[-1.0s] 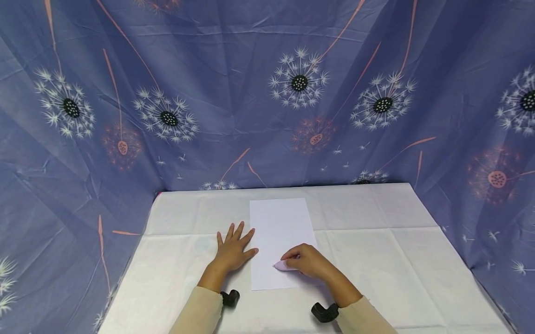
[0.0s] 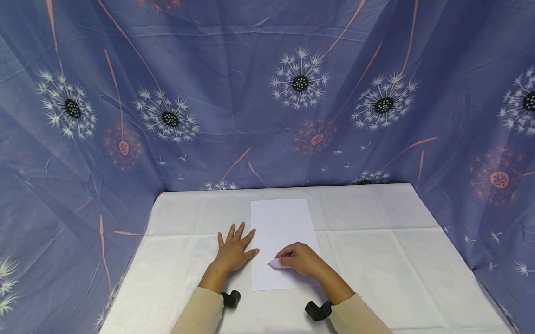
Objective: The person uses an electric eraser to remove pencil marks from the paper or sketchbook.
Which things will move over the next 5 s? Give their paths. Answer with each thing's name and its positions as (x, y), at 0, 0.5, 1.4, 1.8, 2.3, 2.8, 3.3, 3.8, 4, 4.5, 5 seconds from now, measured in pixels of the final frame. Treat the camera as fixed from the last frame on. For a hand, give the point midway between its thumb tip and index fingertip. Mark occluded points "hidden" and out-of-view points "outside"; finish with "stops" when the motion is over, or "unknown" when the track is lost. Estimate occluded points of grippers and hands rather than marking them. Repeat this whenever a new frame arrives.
lilac electric eraser: (276, 263) (277, 261) (280, 258) (282, 258) (279, 260) (281, 257) (281, 258) (284, 256) stops
right hand: (283, 261) (283, 260) (287, 257) (288, 256) (286, 258) (288, 256) (288, 256) (292, 254) stops

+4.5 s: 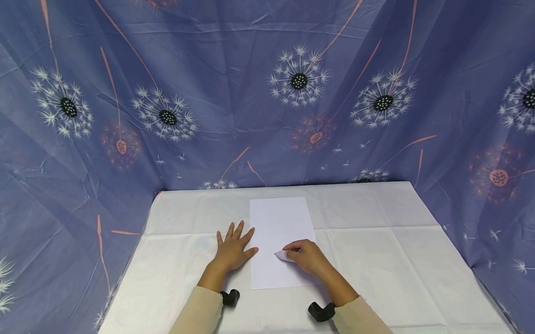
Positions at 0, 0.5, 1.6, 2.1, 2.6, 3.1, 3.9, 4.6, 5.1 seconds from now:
lilac electric eraser: (283, 255) (286, 254) (287, 253) (290, 253) stops
right hand: (290, 254) (293, 252) (293, 252) (297, 251) (296, 251) (297, 250) (303, 248) (302, 249) (299, 250)

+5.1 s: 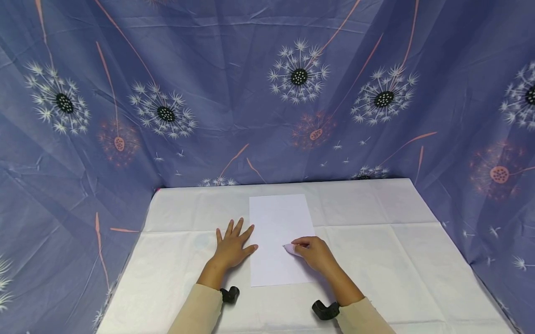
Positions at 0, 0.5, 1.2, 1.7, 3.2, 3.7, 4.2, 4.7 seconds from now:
lilac electric eraser: (291, 249) (295, 247) (300, 246) (299, 245) (304, 244) (307, 242) stops
right hand: (298, 247) (303, 245) (309, 244) (308, 244) (313, 242) (316, 241) stops

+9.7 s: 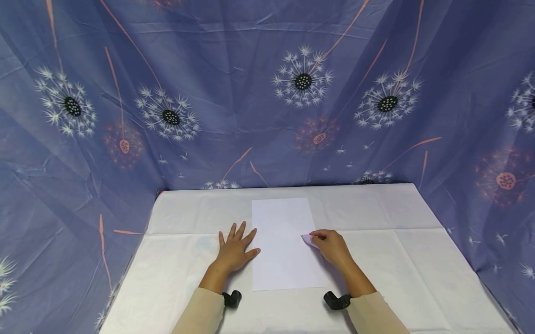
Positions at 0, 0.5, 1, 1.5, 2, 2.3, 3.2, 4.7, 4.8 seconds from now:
lilac electric eraser: (308, 239) (305, 239) (303, 237) (301, 237) (301, 238) (301, 237) (304, 238) (298, 237) (297, 237)
right hand: (316, 237) (314, 237) (312, 236) (310, 235) (310, 236) (310, 235) (312, 236) (305, 235) (305, 235)

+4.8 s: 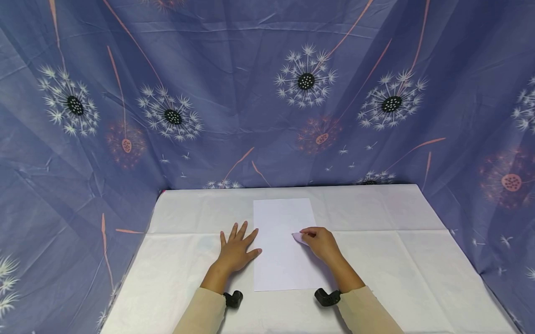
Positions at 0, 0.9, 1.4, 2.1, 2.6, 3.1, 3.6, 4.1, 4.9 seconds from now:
lilac electric eraser: (298, 238) (296, 238) (295, 237) (293, 237) (292, 238) (290, 238) (289, 238) stops
right hand: (307, 236) (304, 236) (304, 235) (301, 235) (300, 236) (298, 237) (298, 236) (295, 236) (293, 237)

